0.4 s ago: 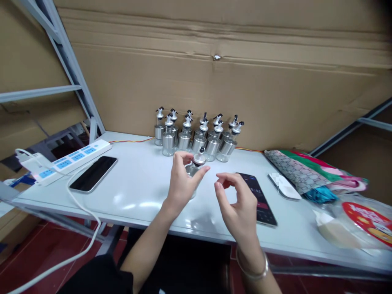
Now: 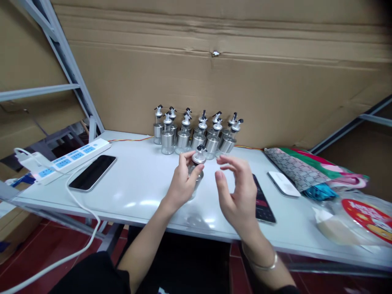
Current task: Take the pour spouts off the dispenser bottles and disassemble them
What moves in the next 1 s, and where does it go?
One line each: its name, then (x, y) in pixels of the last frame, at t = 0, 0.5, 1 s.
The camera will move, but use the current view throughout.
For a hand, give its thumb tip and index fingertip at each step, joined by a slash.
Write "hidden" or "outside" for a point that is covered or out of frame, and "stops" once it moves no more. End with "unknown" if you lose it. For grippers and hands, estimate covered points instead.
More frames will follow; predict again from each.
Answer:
glass dispenser bottle with steel sleeve: (195, 176) (189, 182) (184, 187)
silver pour spout: (199, 155) (198, 155) (193, 161)
left hand: (203, 165)/(196, 154) (197, 161)/(200, 157) (192, 166)/(195, 172)
right hand: (220, 173)/(218, 159) (189, 158)/(186, 153) (200, 165)/(193, 151)

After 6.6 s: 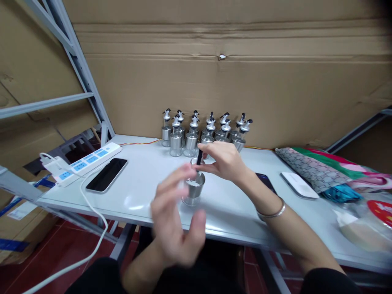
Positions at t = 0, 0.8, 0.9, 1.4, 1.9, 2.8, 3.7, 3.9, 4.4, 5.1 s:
glass dispenser bottle with steel sleeve: (194, 188) (202, 183) (201, 184) (198, 191) (193, 193) (159, 146) (163, 142) stops
silver pour spout: (197, 163) (203, 164) (203, 165) (201, 163) (198, 166) (221, 137) (194, 155) (191, 171) (186, 165) (185, 163)
black spout lever: (200, 156) hidden hidden hidden hidden hidden hidden hidden (208, 163) (202, 165)
left hand: (205, 209)/(190, 180) (210, 185)/(204, 171) (210, 185)/(203, 171) (200, 173)/(202, 168) (197, 171)/(198, 171) (157, 126)/(157, 128) (176, 147)/(174, 137) (188, 177)/(188, 167) (186, 169)/(181, 170) (184, 166)/(180, 170)
right hand: (191, 168)/(197, 153) (214, 140)/(204, 144) (212, 142)/(204, 147) (192, 163)/(197, 162) (198, 151)/(205, 164) (230, 121)/(234, 143) (191, 149)/(198, 158) (190, 161)/(193, 168) (201, 166)/(201, 162) (203, 168)/(197, 163)

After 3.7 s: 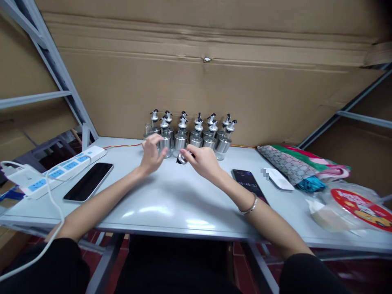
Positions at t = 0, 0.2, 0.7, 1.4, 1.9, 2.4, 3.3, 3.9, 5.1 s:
silver pour spout: (183, 158) (180, 173) (175, 167) (174, 165) (175, 166) (175, 166) (176, 174) (177, 176) (177, 181)
black spout lever: hidden hidden (197, 165) (191, 166) (191, 170) (191, 170) hidden hidden (192, 169)
left hand: (165, 149)/(162, 140) (178, 180)/(177, 170) (176, 172)/(171, 173) (174, 169)/(169, 172) (174, 168)/(170, 173) (174, 168)/(171, 172) (179, 179)/(174, 178) (181, 182)/(177, 177) (176, 184)/(179, 184)
right hand: (179, 151)/(187, 160) (179, 164)/(182, 170) (190, 168)/(190, 164) (192, 169)/(186, 165) (197, 170)/(190, 169) (194, 172)/(188, 169) (182, 170)/(181, 171) (183, 172)/(182, 175) (181, 182)/(177, 183)

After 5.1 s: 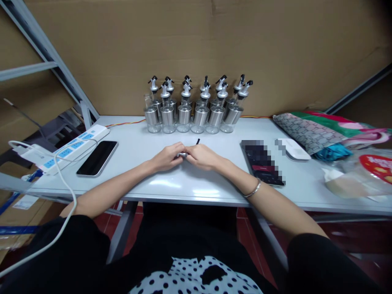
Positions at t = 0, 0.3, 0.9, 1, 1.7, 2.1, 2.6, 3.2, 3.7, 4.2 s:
silver pour spout: (183, 154) (183, 154) (181, 154) (182, 156) (177, 148) (177, 147) (176, 144) (178, 148) stops
left hand: (181, 157)/(184, 157) (181, 157)/(182, 158) (180, 157)/(180, 158) (177, 157)/(181, 159) (179, 150)/(181, 148) (179, 150)/(182, 148) (181, 144)/(180, 146) (182, 150)/(182, 149) stops
right hand: (186, 155)/(182, 156) (185, 156)/(185, 156) (186, 157)/(186, 156) (188, 158)/(186, 159) (192, 151)/(191, 154) (194, 153)/(194, 156) (194, 143)/(193, 146) (205, 157)/(202, 157) (203, 156)/(196, 156) (201, 152)/(197, 155)

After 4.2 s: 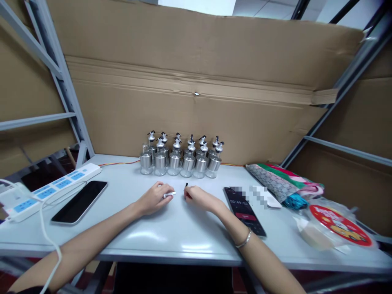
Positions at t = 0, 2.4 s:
left hand: (172, 196)/(174, 195) (170, 194)/(168, 200)

